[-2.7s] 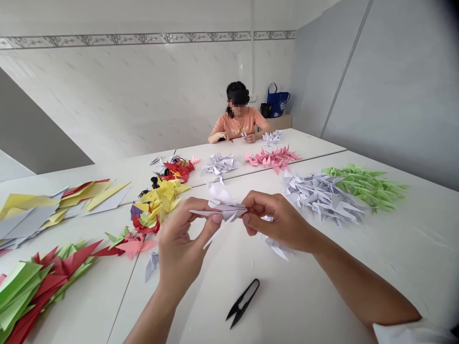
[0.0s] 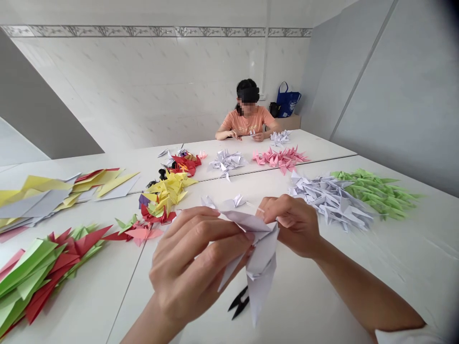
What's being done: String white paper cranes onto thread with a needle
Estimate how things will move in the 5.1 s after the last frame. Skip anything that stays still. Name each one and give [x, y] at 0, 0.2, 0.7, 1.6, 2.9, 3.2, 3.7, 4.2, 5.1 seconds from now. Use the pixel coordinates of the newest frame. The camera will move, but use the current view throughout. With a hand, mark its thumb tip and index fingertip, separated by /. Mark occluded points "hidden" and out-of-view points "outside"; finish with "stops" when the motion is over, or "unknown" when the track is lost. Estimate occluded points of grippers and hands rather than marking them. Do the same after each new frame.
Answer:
white paper crane: [261, 248] [262, 248] [261, 249] [257, 248] [254, 237] [254, 233] [256, 227] [258, 233] [269, 256]
left hand: [243, 239]/[252, 247] [243, 239]/[252, 247] [242, 241]/[253, 250] [245, 239]/[258, 246] [237, 232]/[241, 236] [237, 231]/[238, 233] [237, 230]/[243, 235] [235, 231]/[244, 239] [230, 244]/[248, 265]
right hand: [262, 229]/[263, 228] [262, 230]/[265, 229] [263, 229]/[264, 230] [261, 225]/[262, 233] [254, 234]/[262, 232] [253, 229]/[262, 230] [256, 225]/[259, 226] [252, 234]/[259, 231] [257, 238]/[266, 235]

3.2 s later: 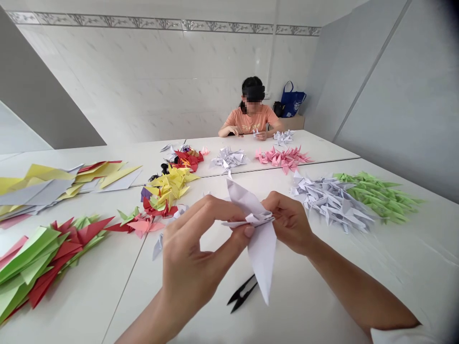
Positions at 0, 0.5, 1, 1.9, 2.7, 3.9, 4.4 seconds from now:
white paper crane: [259, 227] [262, 222] [263, 228] [275, 250] stops
left hand: [243, 225]/[244, 226] [243, 223]/[250, 229] [240, 224]/[252, 232] [237, 236]/[256, 257] [232, 236]/[255, 259] [234, 237]/[255, 257] [236, 237]/[257, 258]
right hand: [257, 225]/[266, 226] [261, 220]/[264, 222] [258, 228]/[263, 226] [262, 233]/[270, 230] [270, 232]/[271, 230] [268, 232]/[271, 233] [268, 237]/[271, 237]

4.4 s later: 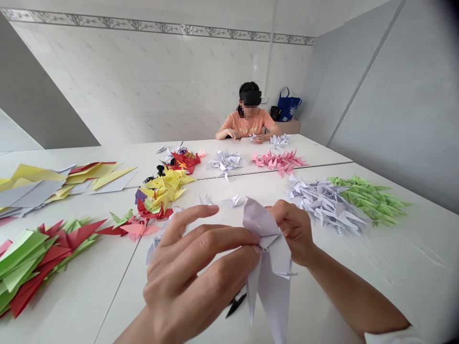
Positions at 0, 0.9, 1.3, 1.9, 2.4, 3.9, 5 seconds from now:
white paper crane: [270, 252] [268, 254] [271, 257] [271, 257] [271, 257] [267, 239] [264, 248]
left hand: [233, 240]/[252, 260] [241, 243]/[251, 264] [241, 242]/[254, 266] [235, 244]/[252, 268] [240, 245]/[252, 265] [240, 240]/[252, 250] [250, 229]/[260, 239]
right hand: [263, 239]/[267, 239] [264, 235]/[266, 235] [265, 241]/[266, 238] [265, 240]/[268, 238] [265, 241]/[268, 239] [277, 209]/[266, 203] [269, 233]/[273, 244]

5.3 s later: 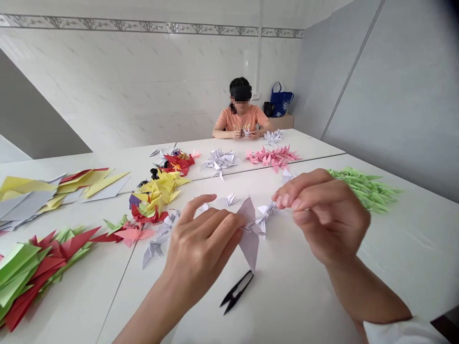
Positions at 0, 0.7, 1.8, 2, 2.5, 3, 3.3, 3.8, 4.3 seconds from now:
white paper crane: [248, 229] [239, 205] [259, 148] [253, 150] [241, 157] [244, 162] [246, 162] [265, 168] [264, 165]
string of white paper cranes: [265, 217] [265, 217] [256, 208] [255, 207] [250, 196] [249, 194] [250, 200] [260, 205] [261, 210]
sewing needle: [291, 208] [378, 162] outside outside [276, 3] [278, 24] [282, 33] [283, 42] [290, 33]
left hand: [235, 223]/[243, 230] [232, 209]/[236, 209] [262, 203]/[264, 204] [259, 197]/[266, 203] [262, 203]/[261, 189] [260, 202]/[258, 195] [255, 202]/[257, 196] [257, 206]/[258, 197] [256, 221]/[260, 210]
right hand: [291, 213]/[294, 219] [401, 155]/[407, 155] outside outside outside outside/[286, 0] [276, 13]/[286, 21] [271, 21]/[287, 31] [285, 10]/[297, 17]

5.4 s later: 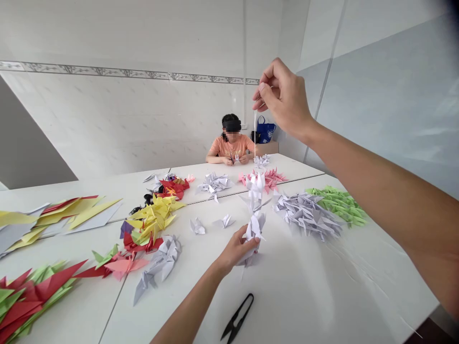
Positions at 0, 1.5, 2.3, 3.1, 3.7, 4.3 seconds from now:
white paper crane: [257, 183] [252, 183] [249, 185] [244, 186] hidden hidden
string of white paper cranes: [255, 220] [250, 226] [245, 222] [242, 211] [235, 249] [246, 241]
sewing needle: [261, 98] [261, 110] [255, 105] [249, 101] [249, 181] [253, 203]
left hand: [261, 238]/[261, 230] [250, 224]/[255, 232] [244, 224]/[250, 221] [231, 187]/[228, 173] [246, 193]/[249, 195] [241, 206]/[241, 213]
right hand: [254, 87]/[263, 92] [251, 92]/[263, 98] [247, 89]/[258, 94] [240, 86]/[252, 93] [253, 172]/[256, 175] [258, 196]/[258, 200]

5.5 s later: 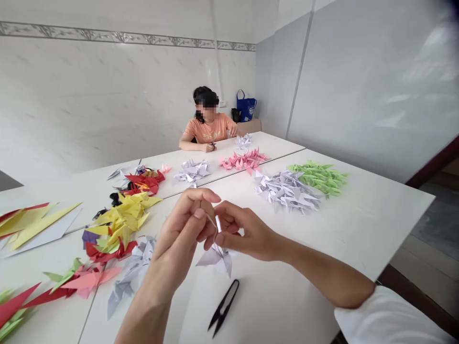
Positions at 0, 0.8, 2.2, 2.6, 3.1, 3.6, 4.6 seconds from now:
string of white paper cranes: [217, 256] [245, 229] [262, 192] [260, 191] [259, 189] hidden hidden
left hand: [205, 204]/[217, 203] [237, 141]/[252, 140] [265, 201]/[260, 195] [259, 202]/[254, 195] [247, 220]/[250, 213] [247, 223]/[252, 216] [155, 266]/[143, 240]
right hand: [208, 246]/[206, 228] [220, 167]/[230, 175] [360, 248]/[365, 260] [341, 230]/[341, 236] unknown

